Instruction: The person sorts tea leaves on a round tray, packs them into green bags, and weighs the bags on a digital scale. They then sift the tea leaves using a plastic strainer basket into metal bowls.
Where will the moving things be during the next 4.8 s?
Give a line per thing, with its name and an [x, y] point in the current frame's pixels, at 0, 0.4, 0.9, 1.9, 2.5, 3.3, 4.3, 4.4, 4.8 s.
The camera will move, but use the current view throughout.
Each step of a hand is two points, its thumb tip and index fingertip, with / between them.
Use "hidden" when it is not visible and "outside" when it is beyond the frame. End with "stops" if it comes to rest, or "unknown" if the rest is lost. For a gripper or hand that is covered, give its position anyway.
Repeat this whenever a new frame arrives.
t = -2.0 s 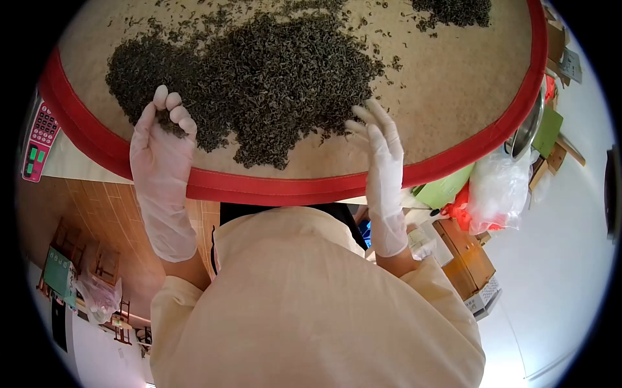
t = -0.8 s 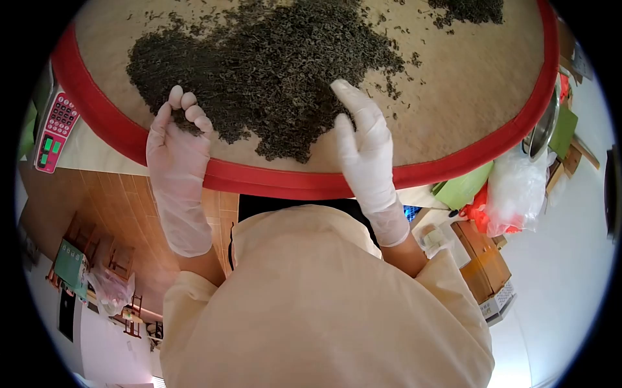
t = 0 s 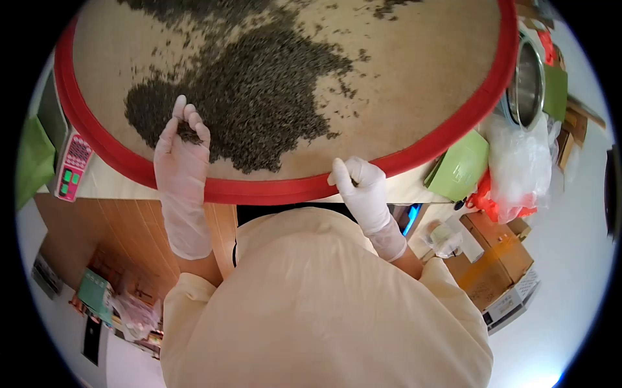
left hand: [174, 124]/[181, 98] [457, 63]/[467, 60] [516, 62]/[538, 77] [382, 150]/[375, 146] [349, 112]/[340, 115] [309, 112]/[310, 112] [310, 116]/[310, 120] [310, 118]/[311, 120] [291, 125]/[297, 125]
right hand: [334, 166]/[338, 180] [439, 187]/[430, 196] [513, 204]/[504, 173] [538, 130]/[536, 117] [480, 64]/[491, 57] [547, 100]/[545, 97] [489, 95]/[488, 97] [490, 86]/[491, 88] [479, 80]/[477, 80]

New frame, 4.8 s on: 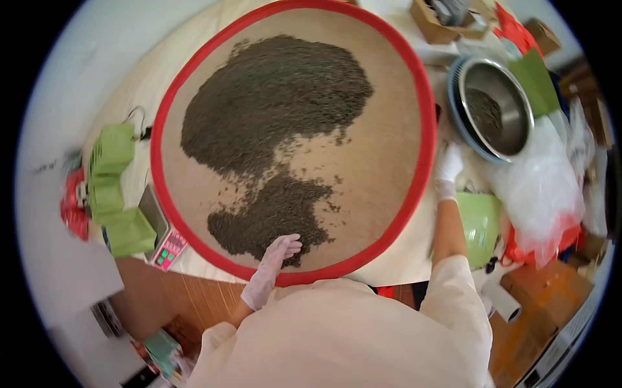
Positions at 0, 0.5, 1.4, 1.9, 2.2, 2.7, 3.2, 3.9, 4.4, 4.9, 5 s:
green tea pouch: [129, 233] [129, 233] [129, 233] [129, 233] [131, 233] [123, 258] [221, 253] [127, 247] [130, 235] stops
left hand: [283, 238]/[293, 237] [245, 246]/[254, 240] [104, 260]/[101, 261] [119, 234]/[119, 238] [108, 232]/[111, 234] [99, 241]/[100, 230] [170, 239]/[176, 225] [107, 248]/[103, 236] [112, 235]/[115, 230] [113, 264]/[116, 257] [119, 264]/[122, 257]
right hand: [444, 142]/[444, 142] [501, 127]/[509, 114] [305, 232]/[308, 217] [269, 267]/[266, 235] [278, 249]/[273, 223] [273, 250]/[274, 237] [159, 283]/[154, 261] [194, 264]/[195, 257] [238, 256]/[245, 249] [261, 254]/[271, 248] [261, 253]/[271, 248]

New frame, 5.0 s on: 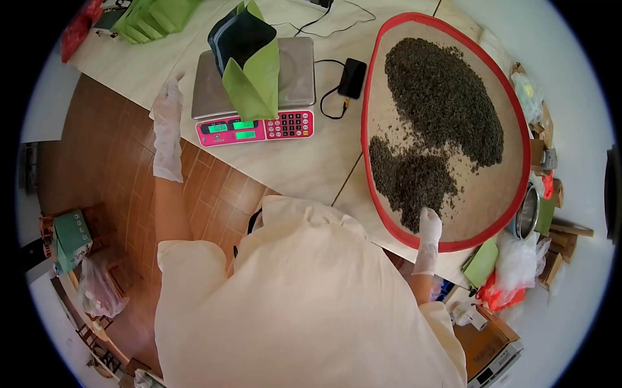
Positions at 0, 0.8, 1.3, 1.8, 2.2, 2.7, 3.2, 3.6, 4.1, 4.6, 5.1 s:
left hand: [173, 80]/[182, 75] [181, 130]/[190, 124] [161, 144]/[170, 138] [155, 175]/[163, 170] [162, 169]/[170, 164] [171, 186]/[179, 181] [176, 191]/[185, 186] [191, 175]/[200, 172] [189, 164]/[199, 160] [186, 202]/[195, 197] [197, 225]/[205, 221]
right hand: [425, 209]/[425, 208] [426, 191]/[428, 185] [258, 29]/[255, 22] [252, 59]/[260, 62] [236, 44]/[243, 46] [237, 25]/[235, 30] [299, 13]/[291, 18] [424, 183]/[422, 179] [433, 152]/[429, 159] [232, 44]/[238, 41] [248, 51]/[255, 52]

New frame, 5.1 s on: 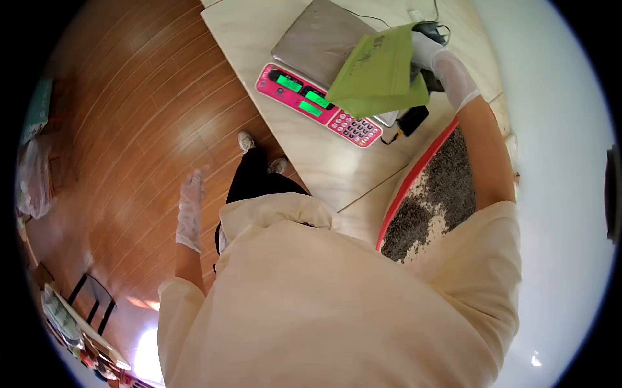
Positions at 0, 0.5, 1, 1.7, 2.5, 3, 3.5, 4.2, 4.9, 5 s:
green tea pouch: [381, 72] [381, 72] [381, 72] [390, 70] outside outside stops
left hand: [197, 171]/[206, 169] [218, 139]/[224, 141] [230, 134]/[236, 138] [334, 37]/[329, 22] outside outside outside outside [352, 13]/outside [419, 83]/[419, 65]
right hand: [395, 52]/[395, 56] [496, 99]/[480, 91] [431, 243]/[426, 239] [462, 90]/[436, 78] outside outside outside [414, 3]/[416, 7] [415, 250]/[413, 252] [428, 268]/[423, 253]

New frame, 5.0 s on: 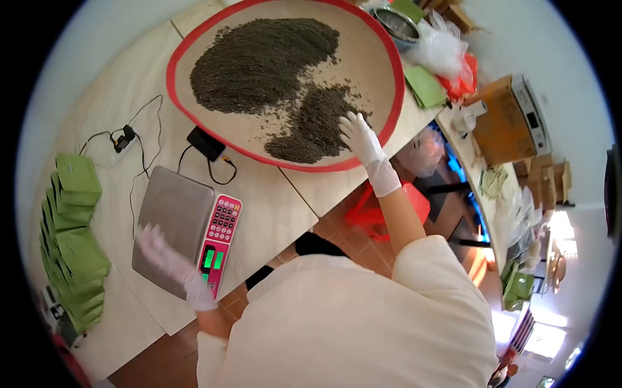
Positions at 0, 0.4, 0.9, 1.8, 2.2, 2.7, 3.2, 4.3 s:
green tea pouch: [425, 86] hidden hidden [427, 85] [456, 69] [440, 90] [424, 49] [454, 66]
left hand: [154, 237]/[143, 228] [386, 132]/[388, 131] [422, 153]/[416, 148] [400, 90]/[394, 95] [407, 68]/[406, 79] [408, 73]/[404, 78] [432, 50]/[422, 47] [446, 46]/[435, 35]
right hand: [360, 114]/[345, 115] [411, 137]/[376, 120] [441, 113]/[411, 92] [420, 101]/[423, 94] [473, 91]/[472, 85] [458, 80]/[456, 72] [437, 73]/[435, 63] [441, 57]/[434, 50]

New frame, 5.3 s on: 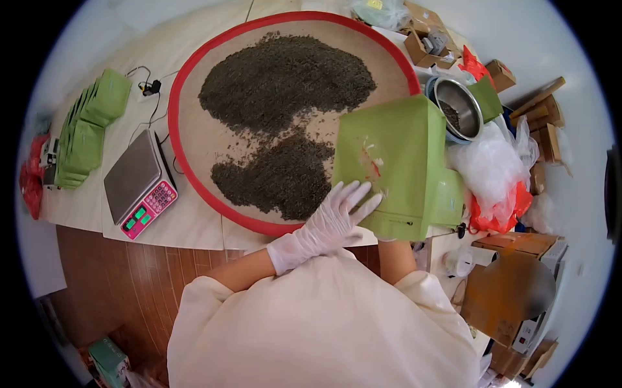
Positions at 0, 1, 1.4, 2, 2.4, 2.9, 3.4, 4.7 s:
green tea pouch: [389, 167] [213, 129] [224, 138] [251, 156] [233, 142] [220, 144] [224, 144] [209, 153]
left hand: [363, 241]/[380, 198] [179, 134]/[185, 112] [192, 137]/[198, 115] [234, 139]/[238, 123] [203, 139]/[207, 125] [190, 141]/[193, 128] [194, 137]/[195, 127] [175, 147]/[172, 143]
right hand: [383, 156]/[380, 140] [275, 191]/[267, 152] [288, 182]/[285, 165] [248, 146]/[249, 127] [297, 111]/[293, 109] [297, 158]/[302, 155] [314, 141]/[304, 143] [305, 211]/[280, 180]

